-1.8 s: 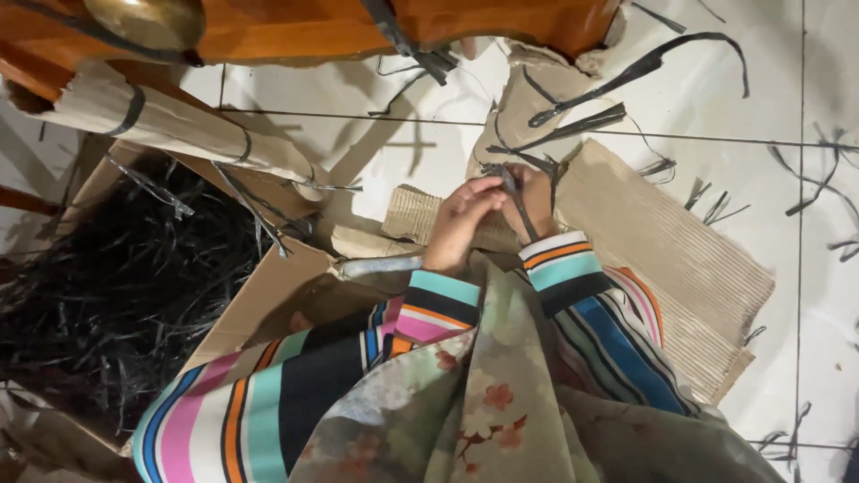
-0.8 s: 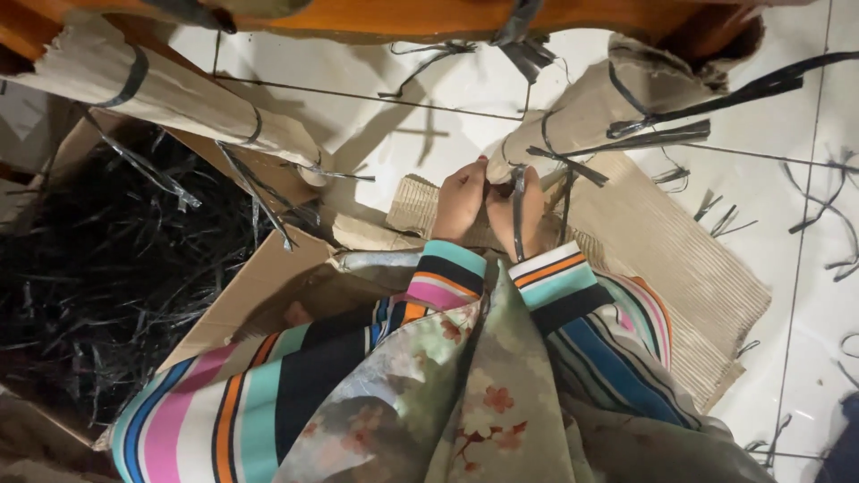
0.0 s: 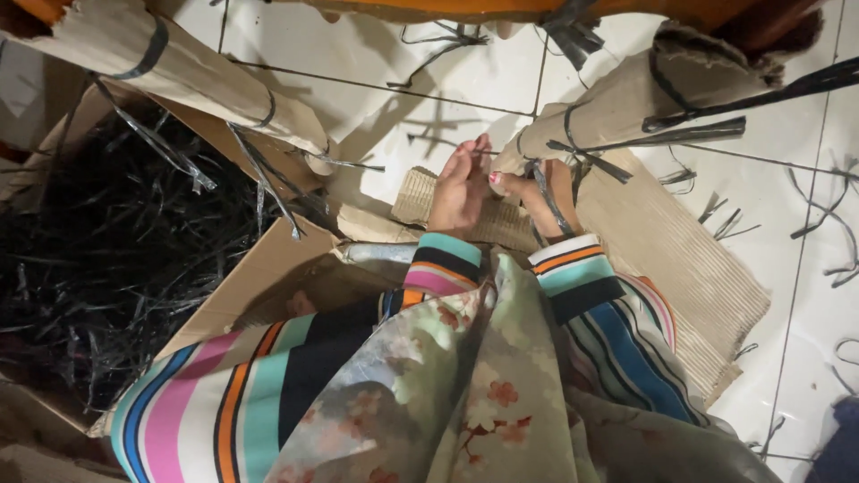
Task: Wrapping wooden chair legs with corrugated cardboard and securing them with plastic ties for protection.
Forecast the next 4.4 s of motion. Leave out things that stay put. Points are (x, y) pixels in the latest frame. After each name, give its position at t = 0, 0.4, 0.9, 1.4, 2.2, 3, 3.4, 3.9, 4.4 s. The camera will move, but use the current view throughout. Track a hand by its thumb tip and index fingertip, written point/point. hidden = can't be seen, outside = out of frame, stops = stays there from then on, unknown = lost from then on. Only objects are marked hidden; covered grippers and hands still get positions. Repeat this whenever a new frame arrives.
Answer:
black plastic tie: (536, 172) (532, 171) (535, 189) (533, 177) (534, 172) (524, 171) (514, 171) (513, 177) (514, 182)
left hand: (468, 146)/(481, 141) (496, 189)/(505, 189) (515, 188)/(532, 179) (519, 184)/(524, 185) (514, 178)/(521, 184) (512, 174)/(516, 194) (505, 173)/(489, 157) (506, 190)/(456, 159) (508, 186)/(501, 175)
right hand: (491, 174)/(506, 169) (521, 178)/(527, 182) (517, 202)/(528, 211) (568, 171)/(537, 166) (545, 190)/(537, 177) (526, 182)/(523, 184) (518, 181)/(520, 183) (523, 181)/(524, 188) (522, 189)/(522, 190)

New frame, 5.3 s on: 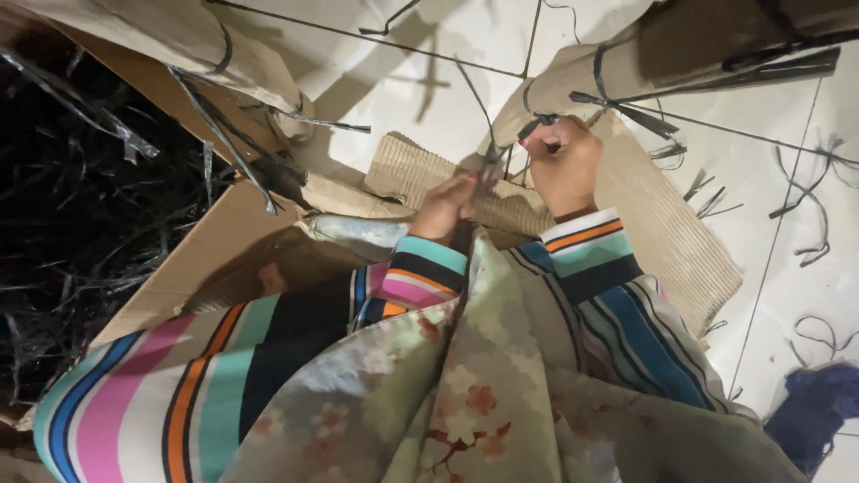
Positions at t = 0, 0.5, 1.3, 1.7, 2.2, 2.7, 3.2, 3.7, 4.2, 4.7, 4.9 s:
black plastic tie: (507, 148) (511, 148) (514, 144) (522, 138) (520, 142) (523, 141) (524, 149) (519, 147) (521, 146) (515, 148) (514, 146)
left hand: (472, 176)/(473, 169) (500, 242)/(512, 213) (495, 163)/(495, 158) (473, 188)/(470, 176) (501, 161)/(502, 153) (501, 150)/(503, 140) (508, 142)/(505, 138) (529, 152)/(513, 136) (520, 146)/(511, 137) (514, 152)/(510, 139) (512, 155)/(507, 139)
right hand: (533, 135)/(533, 137) (534, 136)/(538, 138) (532, 134)/(536, 132) (533, 133)/(535, 132) (539, 135)/(541, 135) (544, 129)/(551, 132) (522, 169)/(517, 169) (518, 175)/(520, 171) (541, 151)/(533, 147) (526, 148)/(518, 144) (515, 145)/(516, 137)

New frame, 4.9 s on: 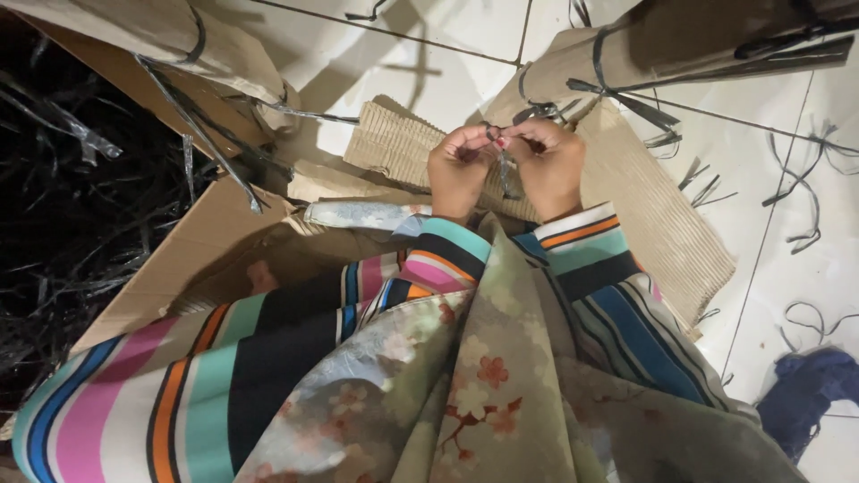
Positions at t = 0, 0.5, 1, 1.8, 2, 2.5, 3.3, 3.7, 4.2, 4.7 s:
black plastic tie: (501, 138) (497, 135) (504, 136) (509, 129) (508, 132) (503, 130) (560, 225) hidden hidden hidden
left hand: (500, 147)/(494, 130) (498, 148)/(491, 129) (497, 145)/(491, 131) (461, 126)/(460, 128) (454, 125)/(449, 126) (454, 141)/(435, 129) (537, 263)/(524, 169) (672, 219)/(679, 83) (649, 193)/outside unknown
right hand: (502, 136)/(503, 129) (506, 138)/(501, 129) (503, 157)/(502, 134) (548, 133)/(543, 122) (551, 127)/(540, 125) (545, 137)/(538, 125) (603, 59)/(677, 13) (557, 34)/(569, 45) (554, 108)/(562, 116) (517, 141)/(535, 125)

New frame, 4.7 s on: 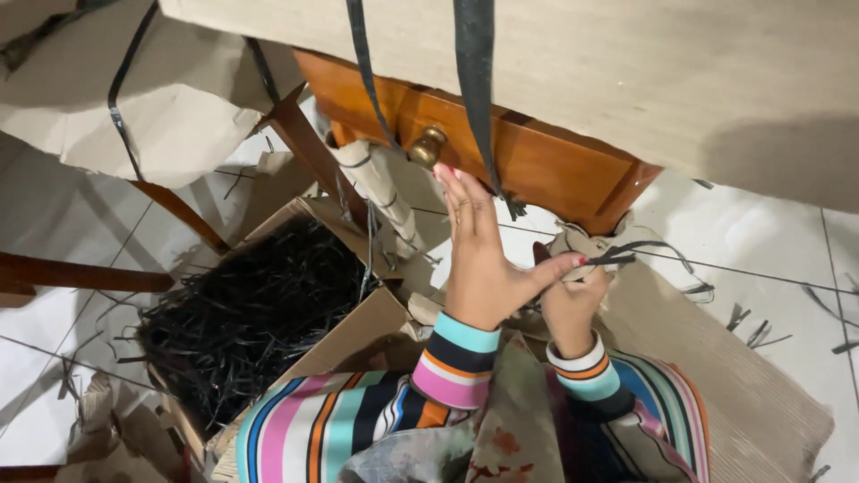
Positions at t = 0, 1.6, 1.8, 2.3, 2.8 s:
wooden side table with drawer: (470, 134) (509, 62) (451, 76) (458, 72) (517, 66)
left hand: (579, 268)/(458, 167) (532, 356)/(501, 307) (579, 352)/(568, 306) (544, 255)/(488, 200) (513, 244)/(470, 177)
right hand: (555, 263)/(565, 254) (565, 205)/(590, 189) (579, 156)/(618, 134) (581, 154)/(598, 151) (608, 192)/(631, 191)

